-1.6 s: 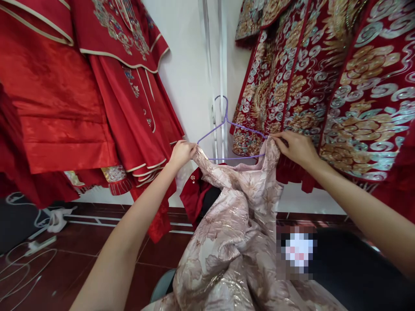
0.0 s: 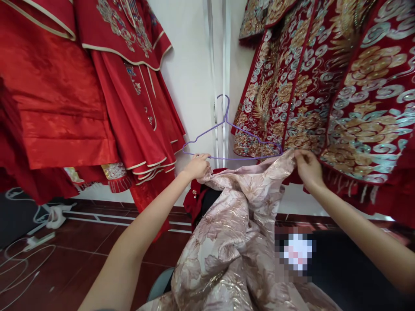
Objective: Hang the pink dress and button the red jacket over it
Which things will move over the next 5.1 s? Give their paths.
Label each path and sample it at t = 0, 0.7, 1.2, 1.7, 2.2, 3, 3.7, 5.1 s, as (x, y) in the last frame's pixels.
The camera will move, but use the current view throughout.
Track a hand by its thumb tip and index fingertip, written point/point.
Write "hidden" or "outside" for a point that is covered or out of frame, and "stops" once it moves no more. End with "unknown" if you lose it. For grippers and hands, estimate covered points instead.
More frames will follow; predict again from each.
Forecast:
pink brocade dress: (233, 235) (231, 236) (230, 236) (228, 237) (230, 235) (228, 233) (230, 228) (230, 224)
left hand: (208, 168)/(209, 170) (211, 168)/(213, 169) (209, 166)/(210, 167) (206, 166)/(208, 167) (210, 168)/(212, 169) (182, 158)/(184, 159) (184, 150)/(186, 151) (200, 181)/(202, 181)
right hand: (294, 153)/(294, 153) (260, 139)/(258, 137) (298, 146)/(295, 150) (308, 149)/(303, 152) (288, 135)/(284, 139) (259, 132)/(258, 134) (259, 132)/(258, 134) unknown

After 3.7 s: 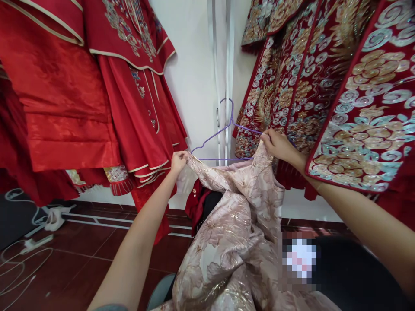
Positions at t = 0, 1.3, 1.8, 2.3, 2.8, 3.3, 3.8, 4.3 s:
red jacket with flower clasps: (195, 202) (197, 200) (193, 194) (192, 192) (235, 154) stops
left hand: (187, 153)/(189, 154) (202, 184)/(204, 185) (197, 162)/(196, 162) (195, 160)/(194, 159) (192, 142)/(190, 140) (193, 153)/(196, 146) (188, 154)/(190, 150) (194, 153)/(195, 151)

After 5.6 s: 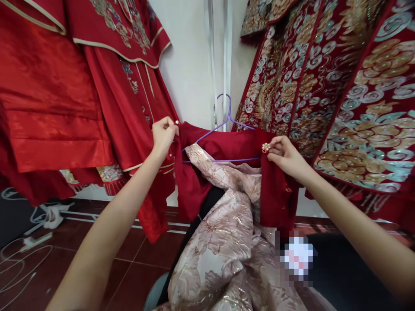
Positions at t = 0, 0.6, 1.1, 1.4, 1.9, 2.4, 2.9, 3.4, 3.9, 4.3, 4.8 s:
red jacket with flower clasps: (239, 152) (250, 178) (239, 179) (237, 179) (236, 181) (239, 181) (238, 182) (237, 179) (239, 176) stops
left hand: (175, 128)/(172, 131) (215, 167)/(213, 164) (225, 164)/(218, 171) (221, 165)/(216, 162) (220, 165)/(222, 160) (229, 161)/(226, 159) (228, 160)/(228, 161) (229, 161)/(231, 160) (220, 170)/(239, 172) (222, 175)/(227, 183) (240, 183)/(239, 189)
right hand: (267, 156)/(271, 145) (239, 164)/(246, 160) (240, 165)/(242, 159) (232, 164)/(233, 160) (227, 162)/(228, 158) (231, 160)/(230, 154) (230, 159)/(232, 154) (233, 170)/(238, 159) (254, 193)/(252, 193) (241, 196)/(251, 196) (242, 189)/(243, 186)

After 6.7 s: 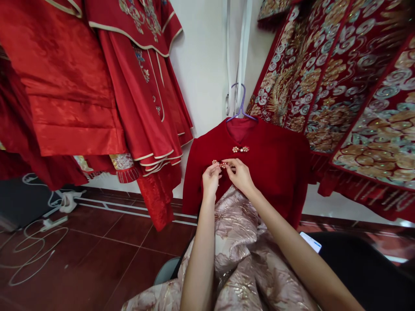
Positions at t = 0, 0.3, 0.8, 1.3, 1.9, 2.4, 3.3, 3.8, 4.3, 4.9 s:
left hand: (219, 168)/(220, 164) (221, 168)/(220, 165) (221, 167)/(221, 164) (217, 189)/(215, 183) (222, 191)/(220, 183) (221, 189)/(221, 184) (220, 187)/(222, 184) (214, 180)/(217, 183) (222, 187)/(219, 184) (221, 190)/(221, 187)
right hand: (227, 165)/(222, 162) (224, 166)/(220, 163) (225, 163)/(221, 161) (254, 186)/(250, 184) (242, 189)/(242, 186) (240, 194)/(240, 191) (248, 192)/(246, 189) (223, 184)/(222, 183) (226, 187)/(224, 185) (226, 189)/(225, 186)

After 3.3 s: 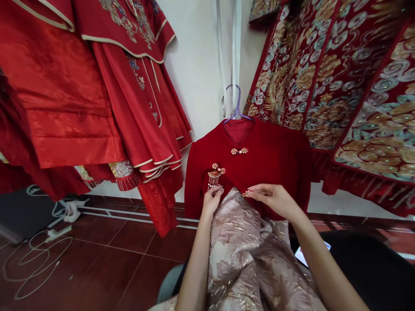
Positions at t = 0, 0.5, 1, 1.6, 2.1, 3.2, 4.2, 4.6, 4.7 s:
left hand: (221, 190)/(223, 187) (215, 183)/(218, 186) (223, 190)/(220, 187) (222, 192)/(222, 190) (215, 191)/(215, 187) (222, 195)/(222, 189) (224, 195)/(223, 194) (225, 194)/(226, 193) (221, 185)/(223, 185)
right hand: (249, 194)/(247, 191) (224, 187)/(223, 185) (227, 190)/(224, 187) (227, 192)/(226, 189) (230, 194)/(228, 191) (232, 192)/(230, 189) (228, 197)/(228, 192) (228, 199)/(229, 193) (232, 197)/(233, 195)

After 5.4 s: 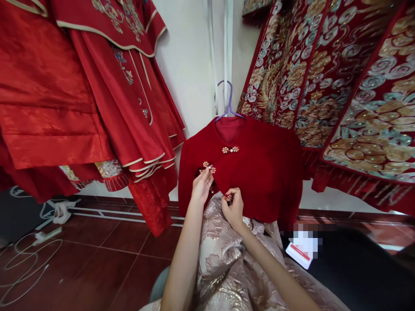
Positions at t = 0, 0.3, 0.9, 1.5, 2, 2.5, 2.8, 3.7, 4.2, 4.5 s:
pink brocade dress: (227, 240) (227, 240) (227, 240) (227, 240) (227, 240) (227, 240) (227, 240) (233, 230) stops
red jacket with flower clasps: (240, 169) (240, 169) (240, 169) (240, 169) (241, 171) (241, 172) (248, 171) (236, 141) (243, 149) (195, 190)
left hand: (209, 170)/(211, 167) (209, 170)/(210, 167) (211, 167)/(212, 167) (224, 156)/(226, 154) (232, 153)/(233, 153) (230, 148)/(230, 149) (207, 146)/(209, 146) (189, 135)/(191, 144) (192, 137)/(190, 149) (199, 140)/(196, 142)
right hand: (226, 197)/(227, 196) (226, 197)/(227, 196) (225, 197)/(227, 195) (225, 197)/(227, 195) (224, 197)/(225, 195) (233, 158)/(232, 152) (219, 145)/(236, 135) (270, 128)/(277, 137) (279, 130)/(289, 135) (291, 131)/(288, 132)

